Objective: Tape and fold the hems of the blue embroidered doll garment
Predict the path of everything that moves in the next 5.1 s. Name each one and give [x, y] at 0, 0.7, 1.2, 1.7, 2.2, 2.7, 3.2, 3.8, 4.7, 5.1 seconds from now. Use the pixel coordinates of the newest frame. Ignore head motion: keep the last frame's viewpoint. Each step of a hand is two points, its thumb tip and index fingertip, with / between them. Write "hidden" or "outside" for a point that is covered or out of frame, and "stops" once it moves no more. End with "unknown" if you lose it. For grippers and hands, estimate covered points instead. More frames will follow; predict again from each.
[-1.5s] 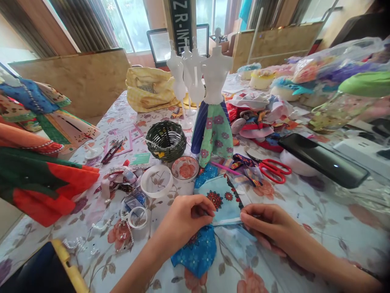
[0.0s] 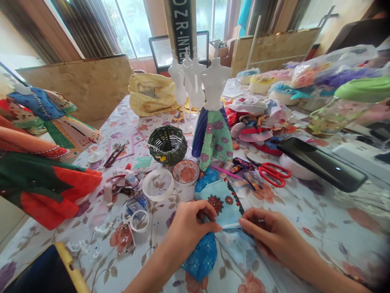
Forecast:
blue embroidered doll garment: [217, 221] [217, 221] [217, 221] [220, 222] [222, 224] [218, 228] [223, 233] [242, 247] [242, 242] [242, 242]
left hand: [221, 229]/[218, 221] [219, 230]/[218, 222] [220, 231]/[218, 222] [215, 230]/[226, 231] [214, 228]/[229, 238] [202, 222]/[205, 220] [216, 234]/[212, 223] [241, 246]/[233, 231] [245, 245]/[235, 237] [246, 247]/[235, 237]
right hand: [234, 217]/[242, 232] [237, 223]/[248, 237] [240, 224]/[248, 237] [239, 225]/[250, 235] [241, 211]/[245, 212] [238, 223]/[243, 220] [241, 216]/[241, 217] [240, 241]/[243, 254] [241, 235]/[239, 244] [248, 239]/[244, 252]

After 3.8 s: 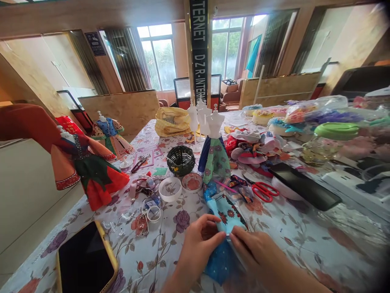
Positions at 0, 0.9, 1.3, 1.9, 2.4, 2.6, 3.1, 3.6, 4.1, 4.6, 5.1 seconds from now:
blue embroidered doll garment: [226, 231] [227, 228] [226, 227] [225, 227] [226, 227] [226, 228] [226, 230] [224, 228] [217, 226] [216, 222] [215, 219]
left hand: [227, 235]/[223, 225] [230, 233]/[224, 227] [231, 235]/[223, 228] [231, 231]/[220, 224] [232, 231]/[221, 225] [232, 232]/[221, 225] [232, 232]/[222, 224] [225, 224]/[216, 219] [217, 216]/[204, 215] [213, 217]/[199, 214] [213, 218]/[197, 216]
right hand: [229, 236]/[232, 249] [230, 231]/[230, 242] [235, 233]/[233, 247] [235, 232]/[234, 249] [230, 230]/[236, 248] [230, 232]/[234, 248] [237, 240]/[231, 244] [239, 215]/[249, 237] [232, 241]/[239, 255] [237, 220]/[232, 228] [235, 218]/[233, 230]

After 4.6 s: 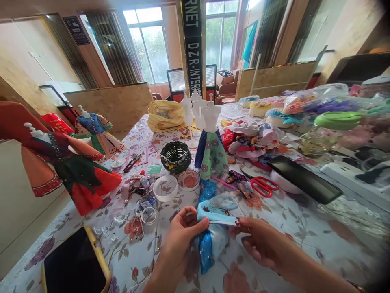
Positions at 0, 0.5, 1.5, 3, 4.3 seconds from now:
blue embroidered doll garment: [214, 223] [213, 220] [218, 216] [223, 217] [225, 219]
white double-sided tape strip: [222, 222] [221, 221] hidden hidden [229, 229]
left hand: [211, 218]/[196, 215] [210, 220]/[194, 218] [226, 230]/[232, 227] [223, 230]/[231, 226] [225, 229]/[232, 229]
right hand: [236, 219]/[231, 228] [234, 218]/[232, 230] [234, 232]/[228, 239] [230, 230]/[240, 254] [235, 232]/[238, 253]

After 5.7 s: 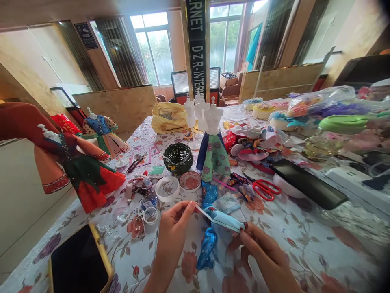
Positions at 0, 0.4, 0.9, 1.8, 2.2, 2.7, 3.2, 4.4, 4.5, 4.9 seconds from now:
blue embroidered doll garment: [222, 225] [219, 224] [220, 224] [220, 224] [217, 226] [216, 228] [209, 225] [211, 220] [213, 220] [220, 220]
white double-sided tape strip: [204, 213] [197, 211] [180, 184] hidden hidden hidden hidden hidden hidden hidden
left hand: [196, 201]/[199, 207] [188, 199]/[191, 205] [168, 172]/[171, 177] [182, 167]/[183, 170] [208, 216]/[203, 218] [214, 206]/[207, 208] [206, 203]/[200, 200] [202, 211]/[198, 201] [205, 213]/[200, 204] [213, 217]/[212, 207]
right hand: [240, 233]/[238, 249] [238, 232]/[231, 241] unknown

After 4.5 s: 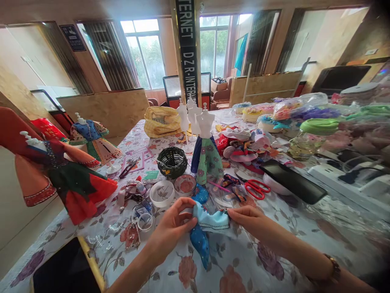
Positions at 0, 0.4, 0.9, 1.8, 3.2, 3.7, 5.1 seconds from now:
blue embroidered doll garment: [208, 222] [215, 222] [217, 223] [219, 224] [219, 225] [221, 224] [222, 226]
left hand: [200, 216]/[196, 207] [209, 220]/[207, 210] [217, 235]/[210, 212] [213, 243]/[217, 223] [213, 234]/[216, 232] [212, 241]/[216, 239] [212, 235]/[216, 240]
right hand: [227, 209]/[223, 219] [233, 203]/[230, 214] [232, 208]/[240, 226] [231, 211]/[248, 222] [240, 219]/[244, 235] [241, 216]/[246, 231] [249, 229]/[245, 234]

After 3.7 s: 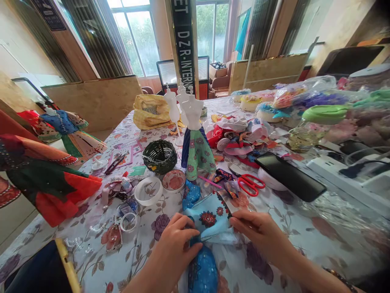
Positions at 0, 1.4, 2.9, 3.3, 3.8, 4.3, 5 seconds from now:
left hand: [198, 243]/[203, 241] [198, 236]/[202, 241] [204, 248]/[200, 249] [216, 249]/[204, 249] [209, 248]/[206, 243] [203, 241]/[210, 243] [204, 241]/[210, 243]
right hand: [229, 218]/[234, 233] [237, 233]/[233, 236] [241, 244]/[238, 250] [238, 241]/[237, 249] [236, 237]/[236, 244] [227, 224]/[227, 231] [225, 221]/[221, 227]

